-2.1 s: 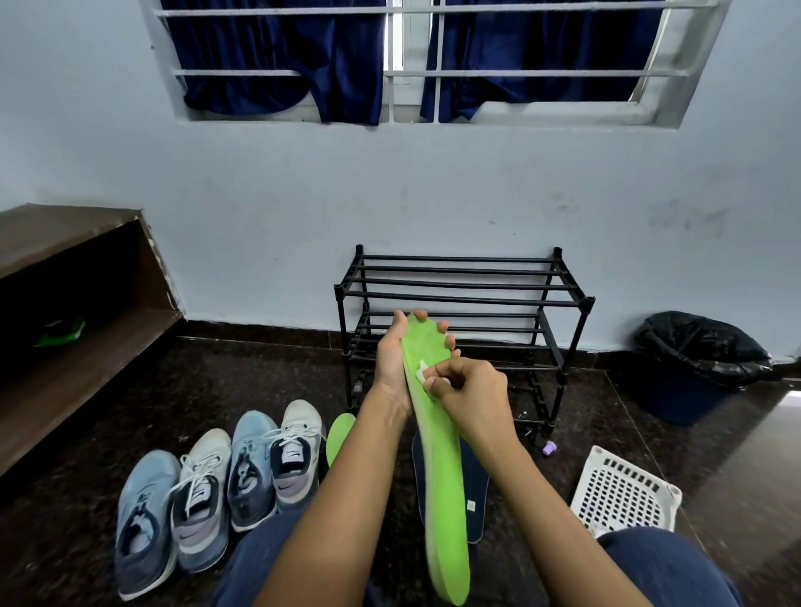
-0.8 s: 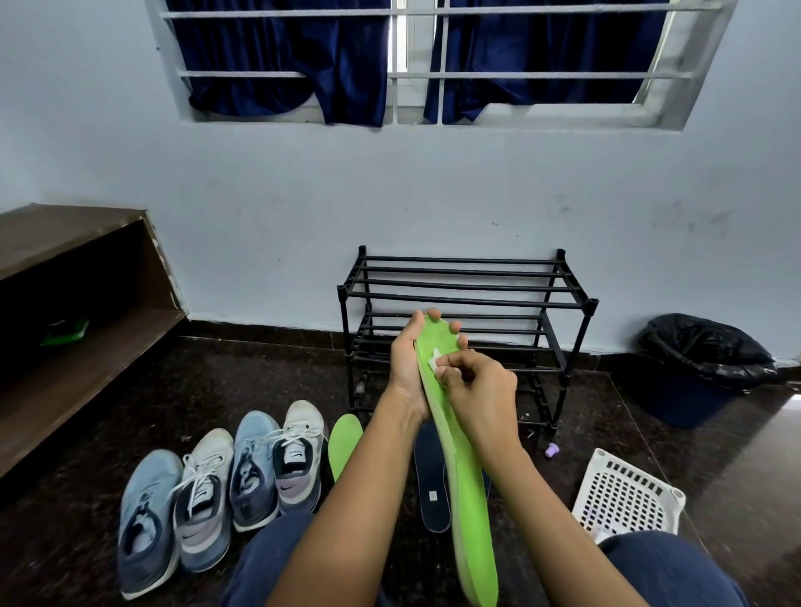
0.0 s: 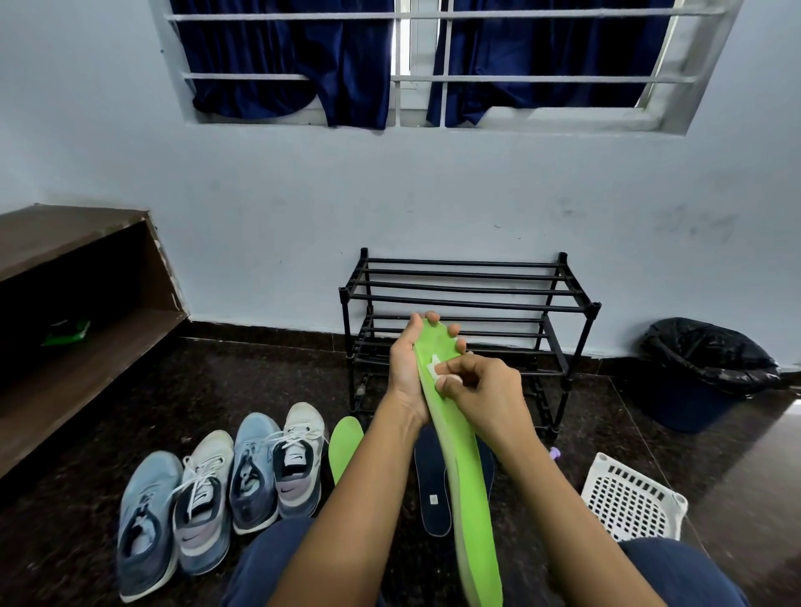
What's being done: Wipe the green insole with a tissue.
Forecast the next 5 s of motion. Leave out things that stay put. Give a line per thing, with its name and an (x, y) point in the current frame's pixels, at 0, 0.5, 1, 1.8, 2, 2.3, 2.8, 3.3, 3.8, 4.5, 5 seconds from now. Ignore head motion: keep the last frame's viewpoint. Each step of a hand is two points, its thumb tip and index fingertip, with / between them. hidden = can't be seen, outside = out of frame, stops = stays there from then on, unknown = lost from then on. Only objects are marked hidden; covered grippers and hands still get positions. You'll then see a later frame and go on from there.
small white tissue: (438, 373) (444, 376) (433, 387) (437, 390) (451, 370) (433, 389) (449, 360) (441, 387) (431, 388) (454, 362) (449, 380)
left hand: (423, 313)/(442, 325) (424, 314)/(444, 327) (407, 308)/(427, 318) (413, 309)/(436, 320) (437, 319)/(455, 334) (410, 313)/(431, 325) (435, 319)/(454, 335) (427, 311)/(444, 324) (423, 311)/(431, 320) (441, 324)/(455, 337) (438, 317)/(451, 330)
right hand: (439, 380)/(434, 369) (444, 383)/(441, 375) (431, 389)/(431, 387) (434, 389)/(433, 385) (451, 371)/(447, 367) (431, 391)/(433, 385) (453, 364)/(448, 360) (440, 389)/(439, 385) (429, 394)/(430, 387) (454, 364)/(450, 362) (447, 383)/(448, 378)

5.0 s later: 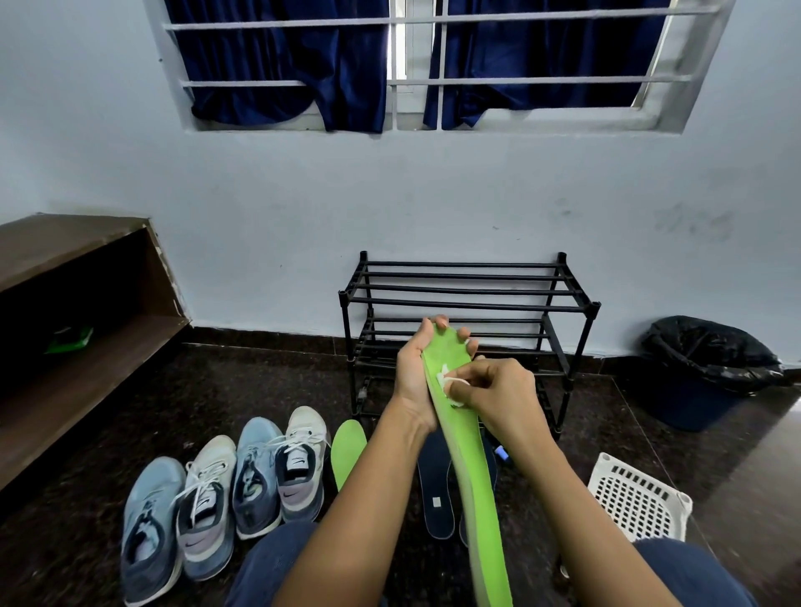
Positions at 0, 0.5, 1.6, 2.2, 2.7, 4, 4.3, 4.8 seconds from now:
small white tissue: (448, 382) (441, 380) (443, 395) (437, 387) (448, 381) (434, 390) (446, 377) (440, 377)
right hand: (446, 385)/(447, 380) (439, 384)/(439, 380) (440, 394)/(442, 391) (435, 392)/(435, 387) (445, 381)/(444, 377) (433, 393)/(431, 389) (445, 380)/(443, 377) (441, 380)/(440, 374)

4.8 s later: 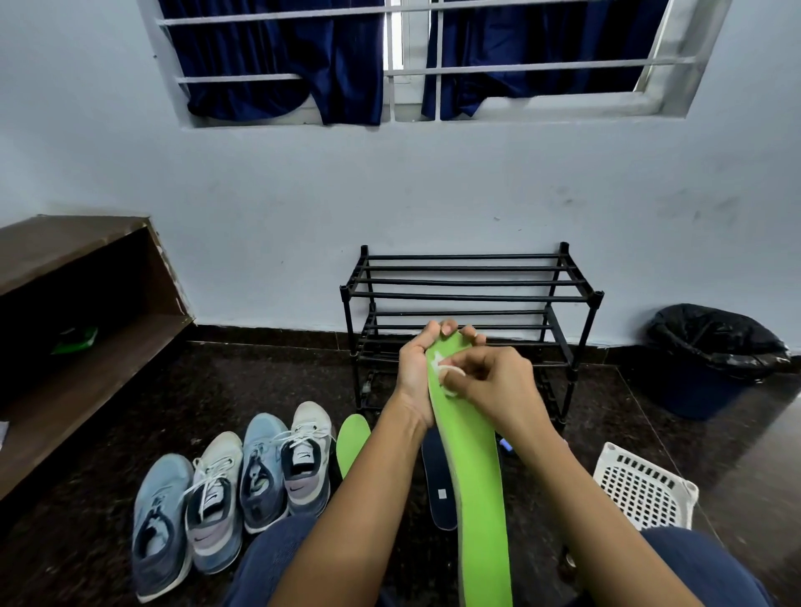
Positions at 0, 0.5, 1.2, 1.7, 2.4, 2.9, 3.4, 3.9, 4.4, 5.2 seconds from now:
green insole: (477, 473) (488, 474) (476, 470) (488, 478) (482, 474) (487, 473) (490, 473) (478, 469) (485, 473) (498, 474)
small white tissue: (442, 369) (449, 365) (422, 384) (436, 348) (452, 346) (441, 367) (456, 341) (439, 370) (454, 353) (458, 360)
left hand: (442, 319)/(450, 337) (447, 320)/(458, 340) (430, 308)/(442, 327) (437, 319)/(455, 339) (435, 325)/(487, 338) (433, 318)/(464, 335) (445, 326)/(481, 339) (436, 318)/(463, 332) (454, 329)/(479, 336) (447, 328)/(477, 334)
right hand: (443, 372)/(441, 366) (449, 364)/(449, 363) (421, 387)/(421, 380) (439, 351)/(433, 345) (452, 349)/(448, 341) (439, 366)/(437, 364) (458, 344)/(453, 337) (433, 374)/(435, 368) (459, 350)/(453, 341) (460, 361)/(456, 357)

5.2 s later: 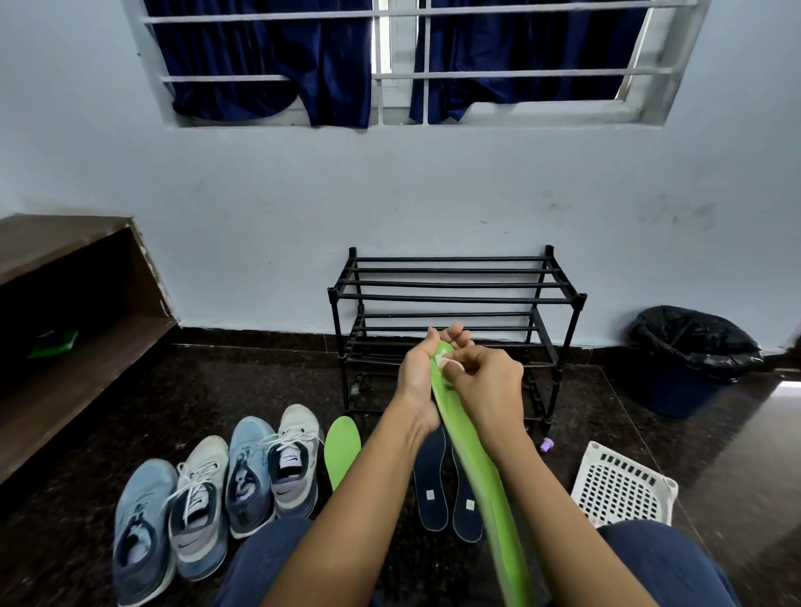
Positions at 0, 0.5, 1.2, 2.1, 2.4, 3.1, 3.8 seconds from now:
green insole: (483, 473) (475, 466) (477, 472) (479, 470) (479, 454) (482, 460) (471, 469)
small white tissue: (444, 360) (430, 371) (450, 341) (446, 340) (455, 358) (460, 351) (430, 336)
left hand: (434, 330)/(462, 336) (414, 327)/(446, 328) (435, 335)/(471, 336) (426, 332)/(463, 333) (413, 318)/(449, 316) (421, 318)/(461, 318) (425, 319)/(465, 322)
right hand: (446, 362)/(443, 358) (429, 373)/(429, 371) (455, 342)/(451, 336) (450, 343)/(447, 339) (455, 356)/(453, 361) (463, 348)/(460, 345) (430, 349)/(429, 336)

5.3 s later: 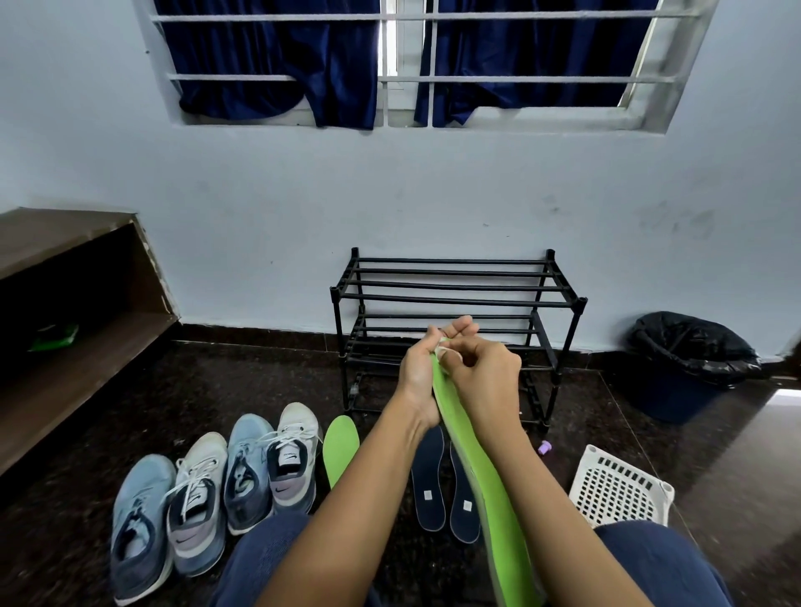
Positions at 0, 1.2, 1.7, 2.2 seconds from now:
small white tissue: (442, 350) (462, 341) (419, 359) (423, 355)
left hand: (432, 328)/(470, 330) (427, 317)/(466, 317) (421, 315)/(454, 316) (408, 310)/(468, 332)
right hand: (445, 351)/(438, 343) (470, 345)/(465, 340) (418, 362)/(413, 351) (429, 361)/(422, 351)

